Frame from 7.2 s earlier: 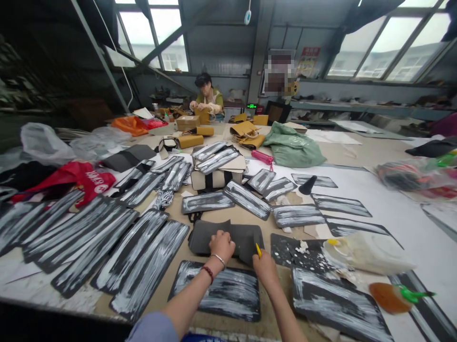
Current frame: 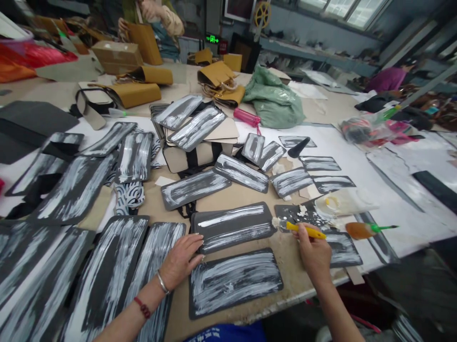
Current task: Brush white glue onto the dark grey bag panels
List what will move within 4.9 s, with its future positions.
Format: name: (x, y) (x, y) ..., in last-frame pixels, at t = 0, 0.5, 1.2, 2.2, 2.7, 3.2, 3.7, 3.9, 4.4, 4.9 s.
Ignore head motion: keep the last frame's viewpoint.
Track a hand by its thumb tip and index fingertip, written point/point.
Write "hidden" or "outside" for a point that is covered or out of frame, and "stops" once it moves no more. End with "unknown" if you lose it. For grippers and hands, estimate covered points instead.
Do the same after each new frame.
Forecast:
yellow-handled glue brush: (296, 228) (274, 226) (225, 239) (238, 230) (266, 225) (272, 241) (260, 248) (248, 246) (227, 244) (222, 220)
left hand: (201, 253)/(204, 243) (201, 253)/(204, 244) (199, 253)/(203, 244) (201, 254)/(202, 245) (199, 253)/(201, 249) (199, 253)/(201, 247) (198, 255)/(202, 246) (192, 253)/(199, 244) (191, 248)/(200, 236) (193, 248)/(202, 236)
right hand: (300, 224)/(298, 225) (270, 229)/(266, 222) (232, 244)/(224, 236) (239, 227)/(243, 228) (263, 229)/(263, 224) (271, 248)/(268, 240) (264, 251)/(261, 242) (251, 246)/(250, 241) (234, 239)/(235, 238) (228, 214)/(230, 215)

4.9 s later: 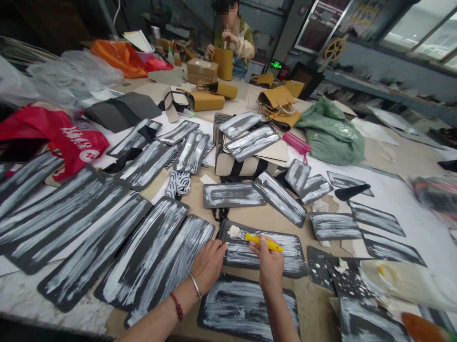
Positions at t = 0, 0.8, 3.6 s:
yellow-handled glue brush: (255, 239) (279, 265) (344, 301)
left hand: (219, 255)/(229, 247) (218, 249)/(228, 236) (256, 180)/(254, 182)
right hand: (265, 237)/(263, 237) (287, 264)/(283, 262) (362, 309)/(347, 301)

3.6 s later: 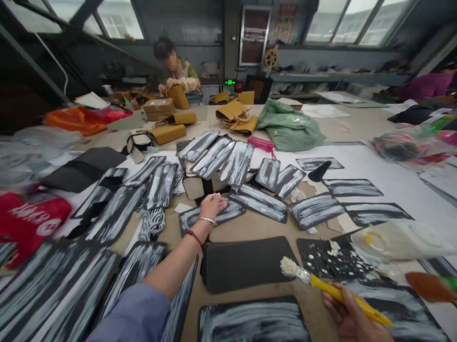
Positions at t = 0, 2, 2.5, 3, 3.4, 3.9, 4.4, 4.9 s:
yellow-handled glue brush: (330, 289) (411, 249) (390, 244) (357, 269) (232, 258) (290, 247) (281, 261) (270, 278)
right hand: (343, 291)/(334, 287) (415, 245)/(407, 246) (388, 249)/(386, 247) (366, 266)/(363, 267) (233, 253)/(240, 253) (291, 241)/(293, 243) unknown

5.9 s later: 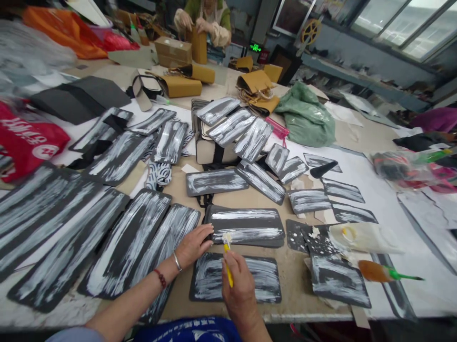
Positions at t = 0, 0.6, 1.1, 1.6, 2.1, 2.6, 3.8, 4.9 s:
yellow-handled glue brush: (228, 256) (237, 230) (250, 218) (304, 226) (293, 234) (277, 246) (261, 251) (273, 242)
left hand: (209, 240)/(213, 234) (210, 241)/(213, 238) (210, 240)/(213, 237) (210, 241)/(213, 237) (211, 243)/(214, 237) (203, 240)/(214, 233) (213, 230)/(213, 231) (212, 235)/(213, 238)
right hand: (225, 266)/(221, 254) (242, 227)/(241, 228) (253, 215)/(252, 216) (307, 222)/(303, 223) (289, 242)/(283, 233) (275, 251)/(272, 242) (259, 261)/(254, 250) (279, 243)/(272, 239)

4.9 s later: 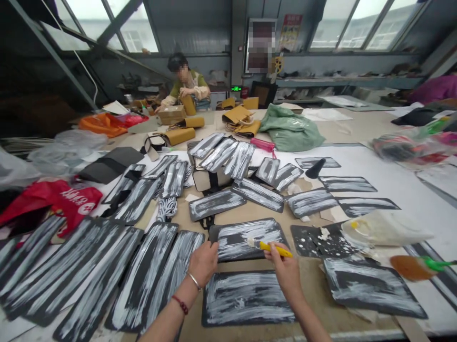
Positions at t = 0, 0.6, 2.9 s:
yellow-handled glue brush: (268, 247) (329, 249) outside
dark grey bag panel: (250, 239) (247, 238) (341, 242)
left hand: (213, 251)/(216, 254) (217, 246)/(213, 238) (347, 263)/(321, 250)
right hand: (272, 245)/(269, 245) (331, 244)/(325, 243) outside

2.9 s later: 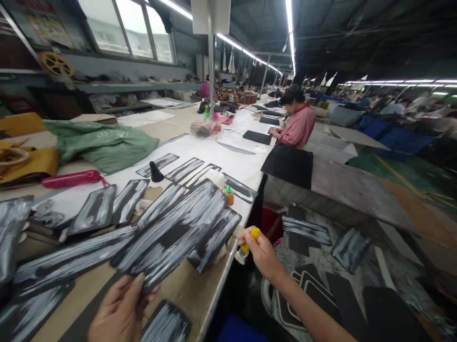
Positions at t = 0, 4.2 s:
left hand: (147, 273)/(136, 276) outside

